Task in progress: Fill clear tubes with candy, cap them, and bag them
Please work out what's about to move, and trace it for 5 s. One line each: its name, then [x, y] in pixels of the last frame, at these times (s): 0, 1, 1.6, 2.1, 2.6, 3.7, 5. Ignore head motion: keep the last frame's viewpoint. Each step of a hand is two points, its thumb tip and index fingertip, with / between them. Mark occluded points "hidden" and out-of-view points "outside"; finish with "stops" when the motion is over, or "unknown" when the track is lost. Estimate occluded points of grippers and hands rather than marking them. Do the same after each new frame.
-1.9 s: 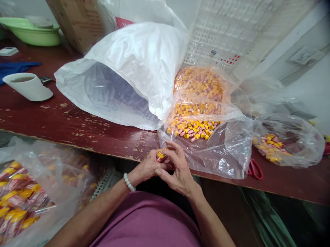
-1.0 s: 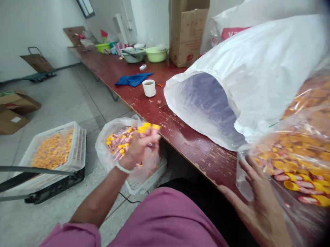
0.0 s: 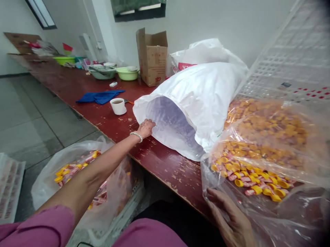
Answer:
bunch of clear candy tubes: hidden hidden [174, 145] [191, 175] [205, 197] [210, 200] [92, 171]
left hand: [150, 129]/[155, 127] [160, 126]/[165, 125] [178, 149]/[180, 145] [203, 190]/[205, 180] [212, 213]/[213, 204] [212, 207]/[214, 207] [93, 153]/[107, 166]
right hand: [212, 205]/[209, 192] [265, 189]/[267, 183] [242, 181]/[245, 181] [238, 189]/[234, 180] [238, 184]/[231, 174] [222, 202]/[218, 194] unknown

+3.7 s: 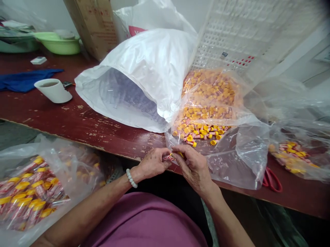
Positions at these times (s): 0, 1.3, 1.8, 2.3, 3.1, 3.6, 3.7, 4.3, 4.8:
bunch of clear candy tubes: [168, 157] [20, 178] [87, 183] [90, 184] [0, 174] hidden hidden hidden hidden
left hand: [172, 162]/[173, 162] [12, 157]/[47, 166] [79, 158]/[103, 169] [85, 158]/[105, 165] outside/[14, 156] [23, 165]/[14, 166] [16, 153]/[8, 149] [158, 113]/[154, 112] [160, 116]/[158, 113]

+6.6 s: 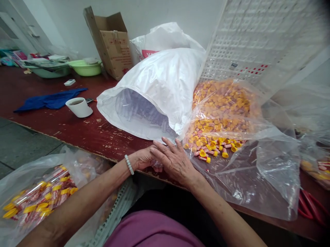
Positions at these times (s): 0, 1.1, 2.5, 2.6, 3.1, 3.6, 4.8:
bunch of clear candy tubes: [156, 164] [168, 146] [165, 156] [164, 157] [170, 167] [173, 166] [178, 168]
left hand: [168, 159]/[169, 162] [175, 149]/[175, 140] [171, 162]/[173, 153] [171, 164]/[172, 154] [174, 175]/[180, 166] [178, 177]/[179, 164] [185, 183]/[185, 169]
right hand: [164, 161]/[150, 151] [165, 153]/[167, 140] [204, 159]/[205, 157] [203, 158]/[204, 156] [187, 167]/[188, 154] [176, 179]/[180, 159] [183, 177]/[180, 168]

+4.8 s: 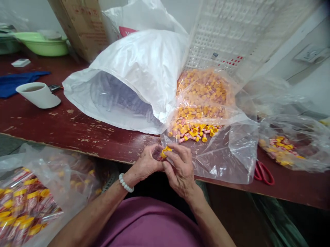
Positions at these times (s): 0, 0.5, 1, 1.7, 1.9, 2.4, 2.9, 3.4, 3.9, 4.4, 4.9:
bunch of clear candy tubes: [160, 154] [154, 150] [163, 155] [165, 160] [161, 156] [160, 156] [161, 153] [164, 157] [168, 163] [145, 170] [130, 169]
left hand: [167, 166]/[167, 154] [158, 160]/[159, 150] [163, 165]/[168, 155] [165, 175]/[170, 166] [163, 172]/[166, 162] [164, 168]/[164, 164] [164, 166]/[166, 157] [170, 168]/[171, 158] [167, 176]/[172, 168] [154, 179]/[153, 176] [138, 179]/[139, 169]
right hand: [165, 161]/[162, 153] [184, 141]/[179, 135] [173, 148]/[166, 145] [190, 129]/[184, 123] [169, 157]/[168, 142] [157, 171]/[159, 151] [190, 136]/[188, 132] [173, 156]/[172, 148] [185, 130]/[180, 122] [132, 194]/[137, 158] [127, 193]/[130, 151]

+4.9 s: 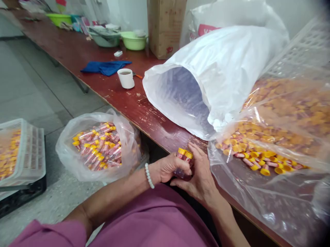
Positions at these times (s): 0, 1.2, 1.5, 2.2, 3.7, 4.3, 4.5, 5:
bunch of clear candy tubes: [184, 161] [116, 148] [106, 144] hidden hidden hidden hidden hidden
bunch of clear tubes: hidden hidden hidden hidden [181, 112] [182, 120] [179, 118] [175, 118]
left hand: [190, 174]/[193, 166] [124, 156]/[130, 148] [112, 146]/[109, 141] [107, 120]/[104, 117] [186, 117]/[186, 114] [188, 119]/[186, 120] [185, 119]/[182, 119] [185, 119]/[182, 119]
right hand: [173, 179]/[190, 146] [153, 176]/[166, 144] [162, 172]/[163, 154] [173, 171]/[169, 158] [196, 116]/[195, 113] [185, 124]/[185, 119] [192, 123]/[188, 117] [199, 119]/[195, 117]

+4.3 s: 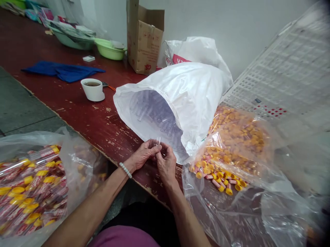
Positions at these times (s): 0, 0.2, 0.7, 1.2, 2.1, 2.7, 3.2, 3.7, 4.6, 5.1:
bunch of clear tubes: [156, 145] [152, 144] [149, 143] [151, 151] [134, 144] [149, 151] [157, 162] [168, 185] [175, 190] [180, 194]
left hand: [161, 146]/[160, 146] [158, 145]/[156, 145] [159, 145]/[156, 144] [155, 155]/[160, 149] [143, 147]/[142, 136] [161, 157]/[157, 145] [159, 168]/[162, 157] [174, 195]/[179, 184] [184, 212]/[184, 190] [185, 213]/[188, 193]
right hand: [159, 150]/[159, 144] [166, 147]/[163, 141] [173, 141]/[170, 139] [158, 146]/[162, 144] [151, 134]/[155, 129] [176, 167]/[176, 160] [218, 182]/[219, 183] [187, 193]/[186, 186] [221, 184]/[219, 181] [220, 190]/[220, 182]

